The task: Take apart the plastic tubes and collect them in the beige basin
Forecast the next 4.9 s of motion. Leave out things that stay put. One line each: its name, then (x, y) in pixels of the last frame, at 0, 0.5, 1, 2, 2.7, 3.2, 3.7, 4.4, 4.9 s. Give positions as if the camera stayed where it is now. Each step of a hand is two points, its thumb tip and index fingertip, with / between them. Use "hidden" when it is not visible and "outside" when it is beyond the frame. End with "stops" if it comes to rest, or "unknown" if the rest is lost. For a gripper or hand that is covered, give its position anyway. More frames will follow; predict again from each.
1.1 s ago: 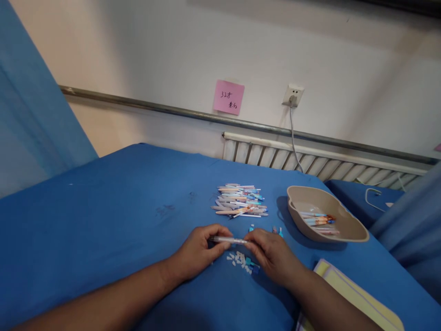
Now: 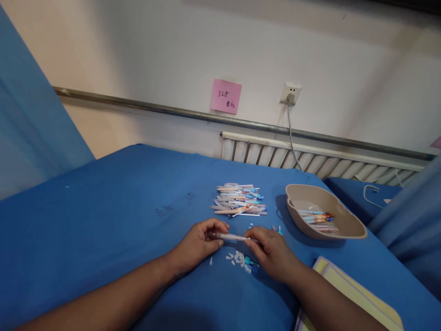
white pen barrel: (227, 237) (233, 231) (228, 237) (307, 207) (301, 207) stops
peach pen barrel: (225, 212) (225, 212) (225, 212) (225, 212) (225, 212) (225, 212) (225, 210) (224, 215) (223, 221)
clear pen grip section: (245, 239) (255, 234) (246, 236) hidden hidden hidden hidden hidden hidden
left hand: (229, 241)/(226, 233) (227, 237)/(222, 229) (230, 242)/(225, 236) (228, 235)/(228, 233) (227, 229)/(226, 227) (213, 208)/(215, 205) (219, 217)/(224, 211) (220, 217)/(223, 218) (218, 224)/(225, 218)
right hand: (247, 243)/(245, 245) (247, 238)/(246, 228) (246, 241)/(242, 238) (322, 220)/(317, 215) (278, 212)/(274, 214) (254, 219)/(249, 212) (250, 223)/(245, 220) (243, 222)/(241, 221) (247, 224)/(246, 223)

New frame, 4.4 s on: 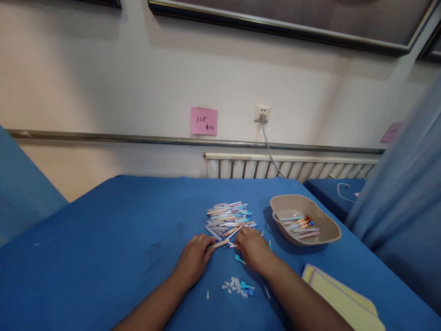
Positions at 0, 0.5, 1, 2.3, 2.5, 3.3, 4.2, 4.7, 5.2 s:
peach pen barrel: (218, 245) (219, 252) (218, 252) (216, 244) (216, 244) (220, 249) (224, 257) (223, 242) (221, 243)
thin white pen refill: (234, 234) (233, 237) (237, 243) (238, 240) (238, 240) (233, 246) (239, 246) (234, 230) (229, 232)
left hand: (215, 247)/(218, 247) (214, 255)/(220, 247) (216, 254)/(217, 253) (214, 246)/(216, 247) (214, 246)/(217, 246) (220, 251)/(222, 251) (226, 261)/(230, 263) (224, 250)/(225, 250) (223, 250)/(224, 250)
right hand: (238, 247)/(236, 245) (242, 249)/(241, 248) (251, 253)/(250, 253) (249, 237)/(251, 241) (249, 236)/(250, 241) (239, 243)/(236, 244) (254, 227)/(233, 228) (268, 220)/(268, 225) (268, 245)/(261, 239)

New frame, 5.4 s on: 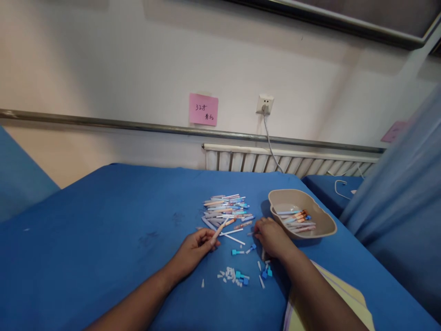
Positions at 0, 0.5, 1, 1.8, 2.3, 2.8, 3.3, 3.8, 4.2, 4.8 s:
peach pen barrel: (217, 234) (214, 237) (213, 239) (213, 243) (217, 243) (216, 245) (215, 245) (214, 245) (214, 246) (211, 238)
thin white pen refill: (225, 222) (231, 229) (230, 233) (231, 239) (232, 238) (232, 240) (232, 240) (231, 241) (231, 241) (227, 231)
clear pen grip section: (254, 232) (246, 221) (240, 229) (238, 237) (240, 237) (242, 237) (242, 237) (241, 239) (241, 239) (246, 223)
left hand: (218, 241)/(219, 239) (216, 240)/(220, 238) (217, 242)/(221, 241) (218, 242)/(218, 248) (217, 239)/(216, 253) (219, 244)/(217, 251) (219, 246)/(216, 251) (219, 247)/(221, 247) (220, 248)/(223, 247) (216, 240)/(217, 241)
right hand: (258, 235)/(257, 234) (249, 223)/(249, 225) (245, 230)/(243, 230) (238, 238)/(236, 239) (239, 239)/(235, 238) (239, 239)/(236, 238) (238, 240)/(235, 239) (238, 239)/(235, 240) (237, 240)/(235, 241) (255, 222)/(253, 224)

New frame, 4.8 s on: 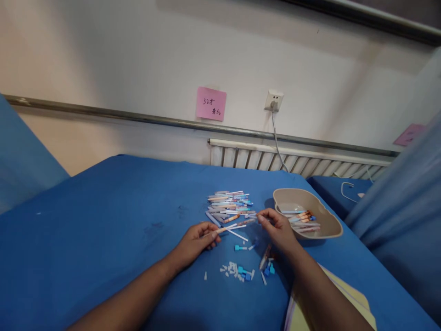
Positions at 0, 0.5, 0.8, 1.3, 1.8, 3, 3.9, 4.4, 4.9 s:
peach pen barrel: (215, 233) (215, 227) (215, 227) (215, 227) (214, 229) (216, 237) (216, 236) (220, 238) (221, 240)
orange pen grip section: (231, 219) (231, 219) (234, 219) (239, 229) (242, 224) (237, 234) stops
left hand: (220, 235)/(220, 236) (219, 228)/(218, 228) (219, 227)/(218, 227) (218, 228)/(218, 228) (219, 230)/(219, 230) (221, 240)/(224, 241) (221, 235)/(220, 228) (221, 231)/(220, 241) (224, 235)/(224, 240)
right hand: (259, 219)/(257, 222) (247, 231)/(245, 230) (236, 228)/(230, 221) (239, 231)/(239, 230) (241, 225)/(242, 227) (235, 238)/(231, 238) stops

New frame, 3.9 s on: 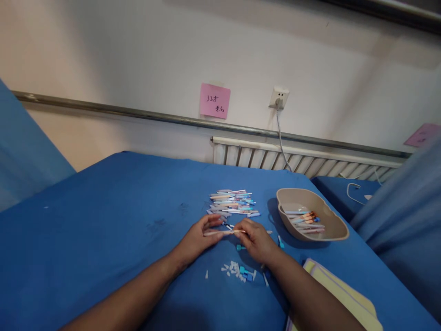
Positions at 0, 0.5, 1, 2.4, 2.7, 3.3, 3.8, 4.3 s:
orange pen grip section: (238, 232) (239, 232) (238, 233) (236, 221) (236, 222) (237, 224) (236, 224) (238, 219)
teal pen cap: (240, 247) (240, 247) (240, 247) (246, 214) (246, 216) (245, 219) (245, 218) (246, 213)
left hand: (223, 233)/(222, 225) (222, 229)/(221, 239) (225, 233)/(225, 238) (225, 235)/(221, 233) (225, 236)/(221, 234) (225, 236)/(222, 236) (225, 235)/(223, 234) (225, 233)/(224, 234)
right hand: (237, 234)/(235, 236) (236, 234)/(233, 236) (236, 235)/(234, 237) (251, 214)/(250, 211) (250, 214)/(248, 212) (246, 218)/(246, 216) (249, 216)/(245, 209) (234, 239)/(225, 229)

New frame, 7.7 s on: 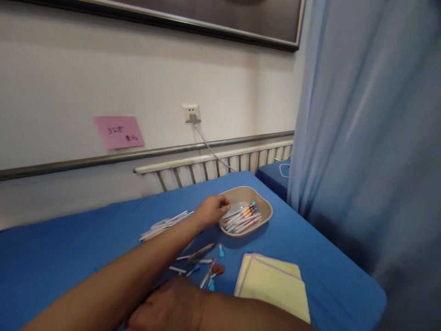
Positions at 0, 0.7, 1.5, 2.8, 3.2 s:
white pen refill with dark tip: (176, 269) (176, 269) (170, 288) (176, 273) (178, 272)
translucent grey pen grip section: (119, 292) (119, 292) (123, 301) (121, 300) (127, 304)
left hand: (227, 209)/(228, 208) (121, 285)/(128, 278) (131, 298)/(136, 291) (135, 297)/(140, 288) (138, 303)/(144, 293)

